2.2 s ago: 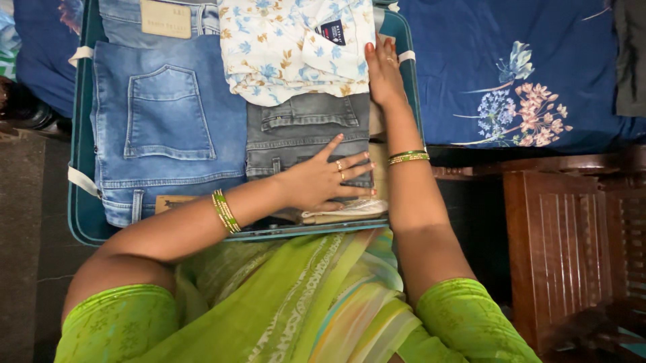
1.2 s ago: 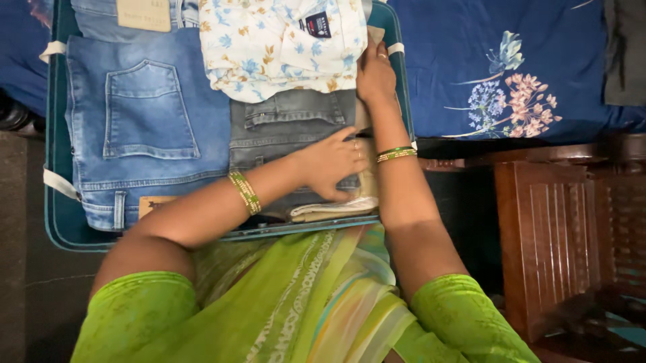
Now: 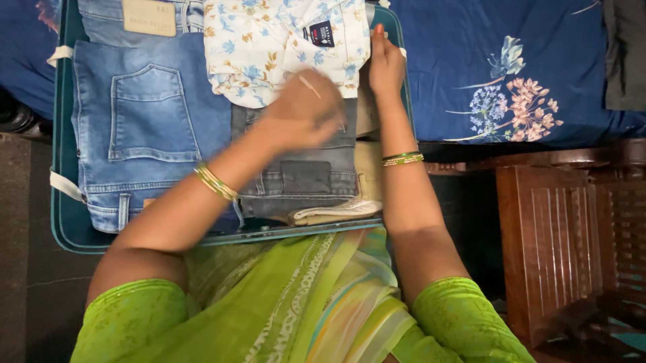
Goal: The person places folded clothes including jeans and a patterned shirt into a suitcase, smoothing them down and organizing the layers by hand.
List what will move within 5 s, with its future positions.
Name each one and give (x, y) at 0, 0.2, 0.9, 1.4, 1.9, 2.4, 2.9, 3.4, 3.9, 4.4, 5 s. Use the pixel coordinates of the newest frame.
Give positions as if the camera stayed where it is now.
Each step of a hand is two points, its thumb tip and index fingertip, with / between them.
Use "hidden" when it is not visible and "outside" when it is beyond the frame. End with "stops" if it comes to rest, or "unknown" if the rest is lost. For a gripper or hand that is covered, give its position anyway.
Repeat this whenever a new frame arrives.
white floral shirt: (286, 46) (286, 46) (286, 46) (286, 46) (286, 46) (286, 46) (286, 46) (291, 46) (288, 47) (293, 40) (321, 22)
left hand: (340, 121)/(338, 106) (276, 56)/(260, 12) (278, 63)/(256, 16) (276, 50)/(265, 8) (259, 36)/(242, 5) (245, 31)/(229, 4) (233, 27)/(216, 0) (230, 20)/(203, 4) (236, 26)/(205, 3) (238, 15)/(246, 20) (311, 44)/(308, 27)
right hand: (379, 31)/(370, 43) (384, 26)/(364, 37) (372, 34)/(379, 21) (279, 43)/(283, 12) (275, 51)/(283, 10) (323, 36)/(328, 3) (361, 26)/(366, 15) (363, 41)/(373, 26) (384, 21)/(379, 15) (266, 140)/(255, 139) (399, 28)/(360, 9)

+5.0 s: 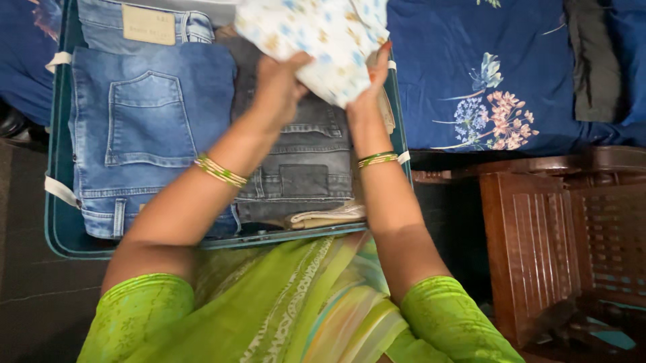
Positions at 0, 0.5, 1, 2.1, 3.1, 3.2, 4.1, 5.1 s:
white floral shirt: (318, 35) (357, 67) (356, 62) (198, 49) (169, 40) (172, 42) stops
folded grey jeans: (303, 129) (303, 129) (303, 129) (303, 129) (303, 129) (303, 129) (303, 129) (329, 93)
left hand: (309, 55)/(306, 39) (360, 123)/(352, 112) (357, 107)/(340, 88) (136, 24)/outside unknown
right hand: (390, 42)/(353, 24) (407, 53)/(384, 44) (397, 62)/(383, 47) (254, 54)/(249, 39) (201, 9)/outside (186, 20)/outside (260, 26)/(269, 1) (314, 71)/(329, 43)

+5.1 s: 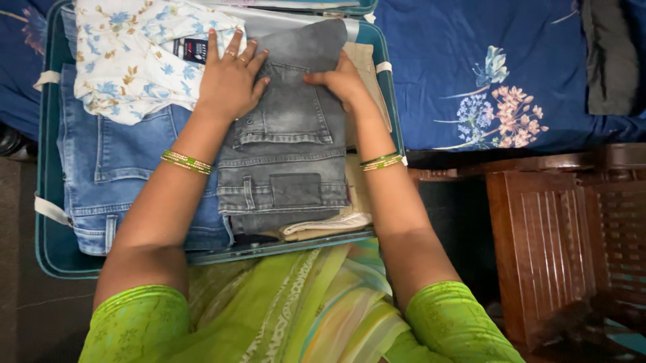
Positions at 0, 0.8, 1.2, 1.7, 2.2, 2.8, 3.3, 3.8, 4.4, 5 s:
folded grey jeans: (288, 126) (315, 115) (316, 115) (315, 115) (322, 116) (320, 117) (321, 117) (322, 115) (320, 114) (325, 116)
left hand: (269, 80)/(265, 49) (276, 85)/(264, 51) (289, 99)/(274, 72) (289, 135)/(256, 103) (297, 137)/(268, 111) (293, 140)/(258, 107) (297, 141)/(269, 116) (301, 140)/(274, 116) (276, 128)/(254, 104) (229, 137)/(226, 133)
right hand: (305, 78)/(320, 49) (361, 77)/(363, 54) (361, 80)/(360, 63) (358, 52)/(393, 53) (358, 45)/(391, 52) (344, 49)/(364, 23) (341, 52)/(360, 32) (343, 53)/(360, 32) (330, 58)/(350, 36) (252, 156)/(246, 121)

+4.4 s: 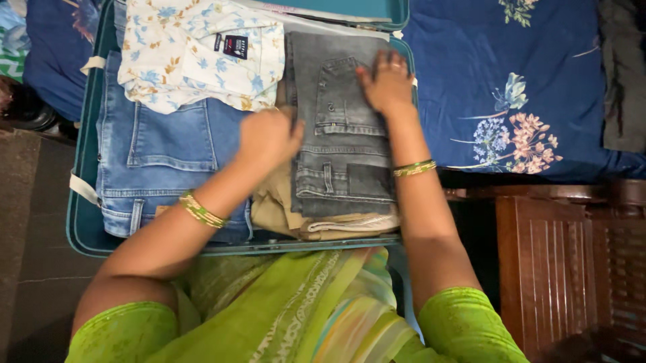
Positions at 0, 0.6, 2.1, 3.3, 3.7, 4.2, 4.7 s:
left hand: (302, 130)/(282, 105) (252, 134)/(250, 130) (237, 162)/(250, 135) (330, 206)/(347, 144) (320, 222)/(356, 205) (310, 237)/(345, 210) (323, 251)/(343, 236)
right hand: (360, 68)/(381, 48) (275, 155)/(272, 121) (240, 157)/(241, 152) (317, 92)/(336, 52) (344, 183)/(343, 121) (351, 212)/(338, 129) (354, 238)/(335, 166)

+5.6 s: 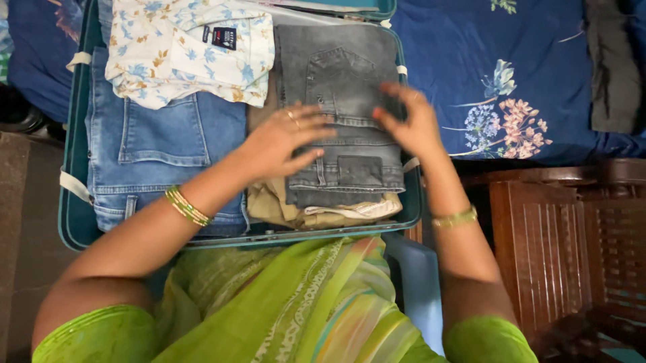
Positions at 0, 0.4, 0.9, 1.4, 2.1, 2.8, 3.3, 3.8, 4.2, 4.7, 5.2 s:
left hand: (322, 160)/(334, 144) (359, 121)/(351, 75) (341, 75)/(336, 44) (341, 74)/(318, 33) (343, 97)/(313, 44) (343, 91)/(314, 45) (364, 147)/(343, 81) (361, 143)/(343, 83) (355, 145)/(343, 81) (331, 189)/(348, 102) (327, 197)/(354, 119)
right hand: (374, 117)/(382, 91) (343, 78)/(357, 46) (345, 56)/(355, 32) (341, 52)/(367, 28) (335, 59)/(343, 35) (335, 60)/(360, 29) (345, 103)/(371, 67) (345, 101)/(371, 66) (347, 100)/(371, 68) (349, 99)/(374, 70) (354, 117)/(366, 78)

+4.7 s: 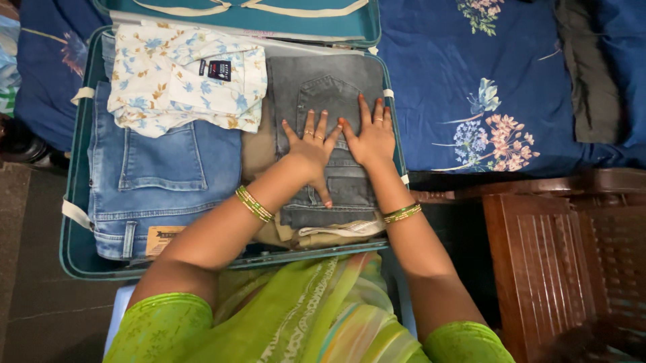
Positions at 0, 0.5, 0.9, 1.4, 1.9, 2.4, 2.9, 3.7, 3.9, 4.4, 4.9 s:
left hand: (326, 208)/(339, 124) (322, 216)/(345, 140) (308, 215)/(354, 147) (313, 209)/(347, 136) (333, 176)/(329, 106) (334, 175)/(330, 107) unknown
right hand: (340, 121)/(363, 94) (345, 138)/(355, 102) (350, 178)/(348, 113) (348, 178)/(347, 115) (336, 176)/(339, 111) (336, 175)/(339, 110) (335, 177)/(339, 111) (332, 118)/(345, 79) (326, 108)/(343, 71) (331, 90)/(352, 60) (332, 92)/(354, 63)

